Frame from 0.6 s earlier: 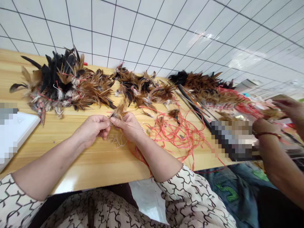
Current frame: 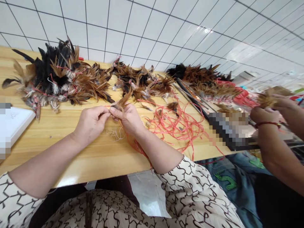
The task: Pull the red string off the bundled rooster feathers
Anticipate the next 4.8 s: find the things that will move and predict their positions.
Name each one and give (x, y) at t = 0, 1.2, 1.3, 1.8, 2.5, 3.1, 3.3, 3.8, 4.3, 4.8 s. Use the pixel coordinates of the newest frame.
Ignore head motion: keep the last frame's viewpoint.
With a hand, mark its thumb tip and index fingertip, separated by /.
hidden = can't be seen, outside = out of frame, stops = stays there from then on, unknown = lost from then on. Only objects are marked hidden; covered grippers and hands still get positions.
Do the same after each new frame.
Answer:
bunch of loose brown feathers: (120, 104) (100, 92) (103, 96) (110, 100) (111, 102) (101, 96) (101, 97) (102, 96) (101, 96) (97, 92)
red string: (134, 144) (129, 130) (129, 139) (134, 146) (128, 130) (128, 134) stops
small dark feather tuft: hidden (147, 142) (147, 142) (147, 143) (146, 145) (149, 143) (149, 143) (150, 145) (149, 139) (136, 96)
left hand: (108, 113)/(110, 119) (100, 105)/(102, 108) (104, 107)/(106, 109) (112, 113)/(110, 115) (110, 114)/(106, 119) (101, 109)/(101, 111) (101, 109)/(101, 112) (101, 109)/(101, 111) (101, 109)/(100, 110) (97, 106)/(96, 106)
right hand: (107, 108)/(113, 112) (124, 101)/(130, 105) (113, 106)/(120, 109) (107, 108)/(114, 111) (123, 94)/(128, 99) (152, 123)/(148, 125) (151, 126)/(147, 129) (154, 138)/(156, 141) (153, 135)/(153, 141) (135, 93)/(144, 97)

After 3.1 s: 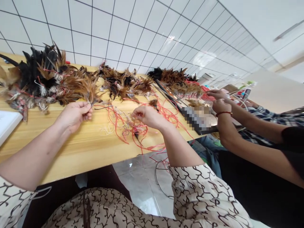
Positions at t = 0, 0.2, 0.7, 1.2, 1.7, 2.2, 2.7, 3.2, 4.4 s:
bunch of loose brown feathers: (90, 94) (91, 95) (91, 95) (90, 95) (86, 91) (91, 95) (88, 93) (94, 97) (106, 102)
small dark feather tuft: (136, 135) (136, 135) (136, 134) (135, 130) (120, 93) (97, 102) hidden hidden hidden
left hand: (90, 107)/(91, 108) (91, 107)/(91, 108) (91, 107)/(91, 107) (91, 106)/(90, 107) (87, 104)/(86, 104) (94, 104)/(94, 106) (91, 104)/(88, 106) (97, 108)/(94, 111) (101, 113)/(100, 116)
right hand: (137, 117)/(134, 119) (137, 120)/(133, 123) (139, 129)/(140, 130) (138, 127)/(139, 132) (120, 91)/(128, 94) (95, 100)/(103, 104) (95, 105)/(99, 105) (94, 107)/(99, 106) (96, 103)/(101, 114)

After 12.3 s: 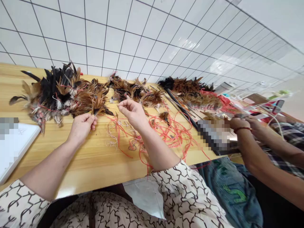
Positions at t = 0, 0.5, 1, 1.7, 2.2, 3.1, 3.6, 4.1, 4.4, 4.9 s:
bunch of loose brown feathers: (97, 104) (95, 102) (92, 101) (95, 101) (98, 103) (99, 107) (103, 107) (103, 107) (100, 105) (107, 109)
white-based tied feather bundle: (114, 98) (114, 98) (116, 102) (101, 122) (100, 122) (101, 121) (100, 123) (100, 123) (98, 120) (100, 123)
right hand: (117, 107)/(119, 107) (116, 98)/(111, 96) (115, 101)/(118, 101) (99, 124)/(100, 124) (94, 127)/(98, 131) (105, 119)/(107, 118) (104, 122)/(102, 125) stops

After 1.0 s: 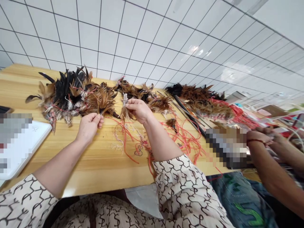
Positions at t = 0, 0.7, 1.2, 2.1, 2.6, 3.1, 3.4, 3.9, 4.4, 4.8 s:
bunch of loose brown feathers: (102, 104) (105, 104) (108, 107) (108, 110) (112, 111) (112, 111) (109, 108) (116, 113) (111, 110) (111, 110)
white-based tied feather bundle: (125, 106) (110, 125) (109, 125) stops
left hand: (102, 115)/(103, 119) (109, 117)/(105, 121) (110, 118)/(106, 124) (106, 120)/(105, 127) (107, 121)/(106, 128) (106, 120)/(107, 125) (104, 118)/(102, 124) (106, 121)/(105, 127) stops
right hand: (124, 105)/(127, 106) (108, 127)/(108, 127) (103, 129)/(106, 134) (114, 122)/(116, 122) (112, 125)/(110, 128) (111, 127)/(112, 130) (111, 127)/(112, 130) (111, 126)/(110, 130) stops

